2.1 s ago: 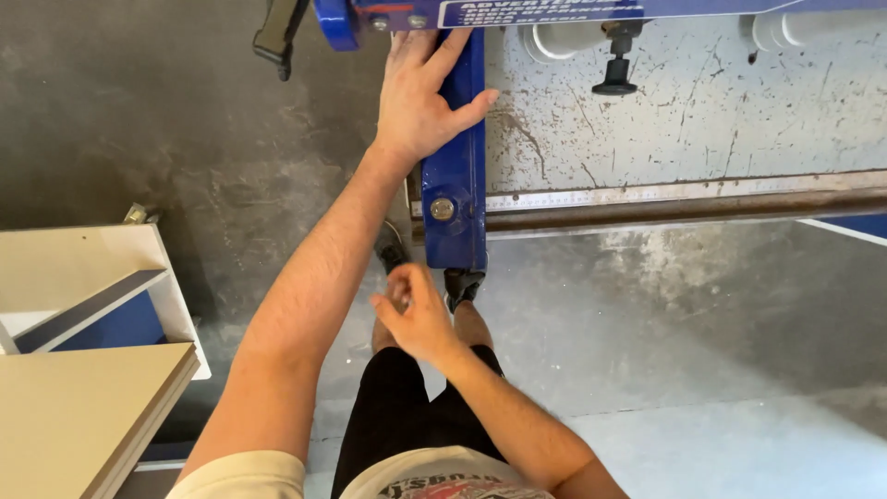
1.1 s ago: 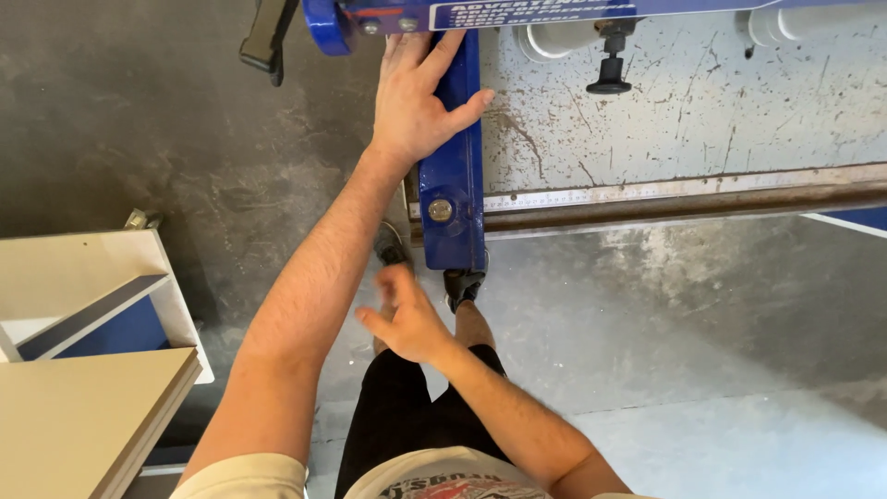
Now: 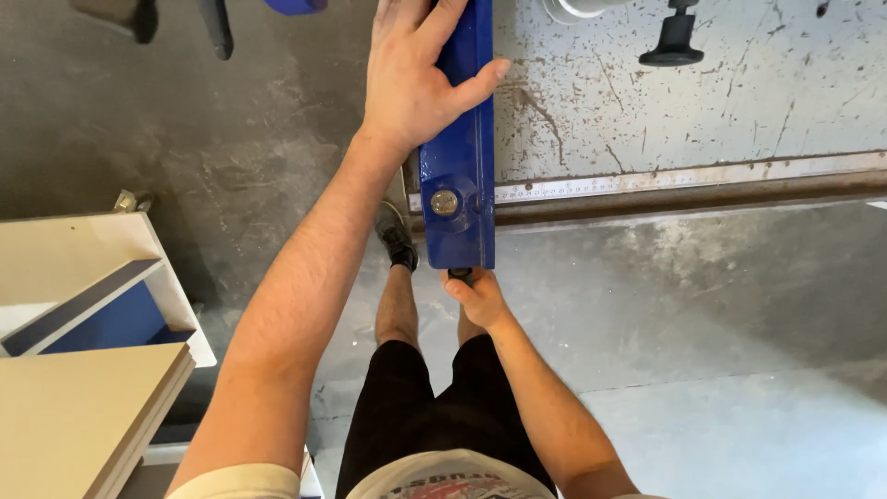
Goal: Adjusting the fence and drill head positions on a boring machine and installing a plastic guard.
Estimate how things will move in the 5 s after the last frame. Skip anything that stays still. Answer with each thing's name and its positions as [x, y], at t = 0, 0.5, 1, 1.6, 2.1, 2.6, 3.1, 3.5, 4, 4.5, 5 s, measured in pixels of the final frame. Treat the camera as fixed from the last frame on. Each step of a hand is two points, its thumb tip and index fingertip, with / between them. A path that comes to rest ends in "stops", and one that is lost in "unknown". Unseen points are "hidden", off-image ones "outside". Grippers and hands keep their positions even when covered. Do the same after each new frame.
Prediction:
blue metal fence: [459, 136] [458, 142] [457, 143] [458, 140] [457, 139] [458, 140] [459, 142] [463, 148] [460, 160] [463, 165] [463, 169]
left hand: [504, 62]/outside [501, 63]/outside [501, 63]/outside [501, 61]/outside [500, 61]/outside [479, 196]/[422, 61] [434, 181]/[417, 130] [433, 193]/[417, 150] stops
right hand: [446, 282]/[452, 293] [445, 284]/[454, 294] [446, 284]/[454, 294] [445, 283]/[453, 294] [446, 284]/[453, 294] [446, 280]/[452, 292] [447, 274]/[451, 261] [482, 261]/[512, 238] [476, 238]/[499, 195] stops

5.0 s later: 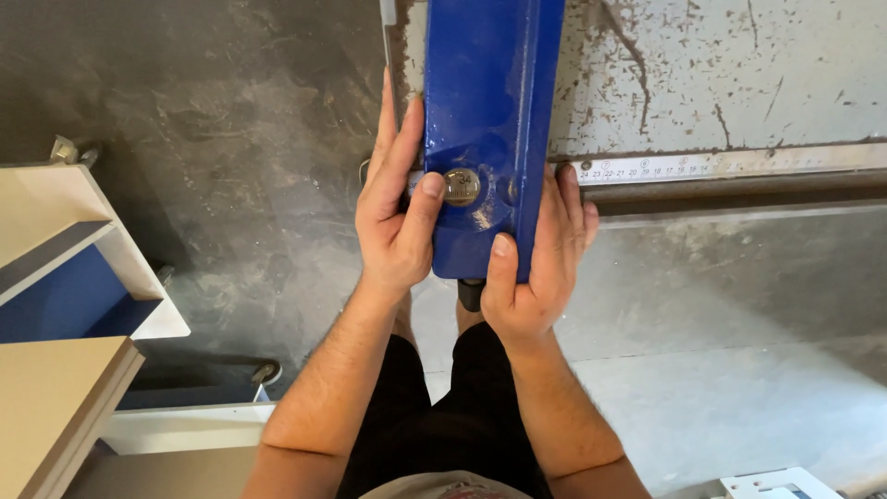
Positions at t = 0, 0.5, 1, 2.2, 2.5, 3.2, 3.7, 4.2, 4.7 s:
blue metal fence: [488, 136] [493, 131] [494, 98] [495, 94] stops
right hand: [505, 241]/[540, 179] [492, 302]/[491, 251] [483, 290]/[446, 284] [476, 322]/[490, 345] [523, 331]/[525, 356] [572, 272]/[566, 316] [566, 265]/[568, 309] [522, 288]/[527, 269] [450, 284]/[459, 284]

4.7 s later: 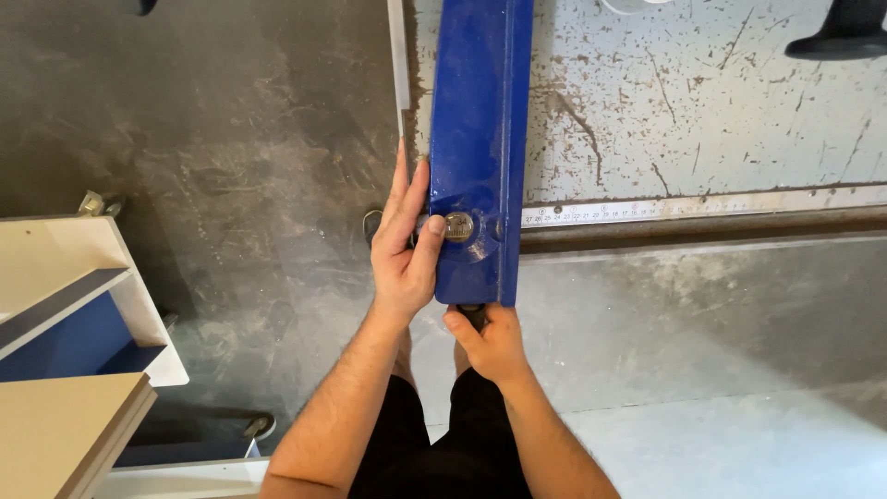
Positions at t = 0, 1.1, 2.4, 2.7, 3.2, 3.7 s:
right hand: [446, 317]/[454, 318] [493, 330]/[480, 363] [434, 318]/[466, 310] [473, 370]/[481, 406] [477, 338]/[479, 368] [457, 322]/[486, 310]

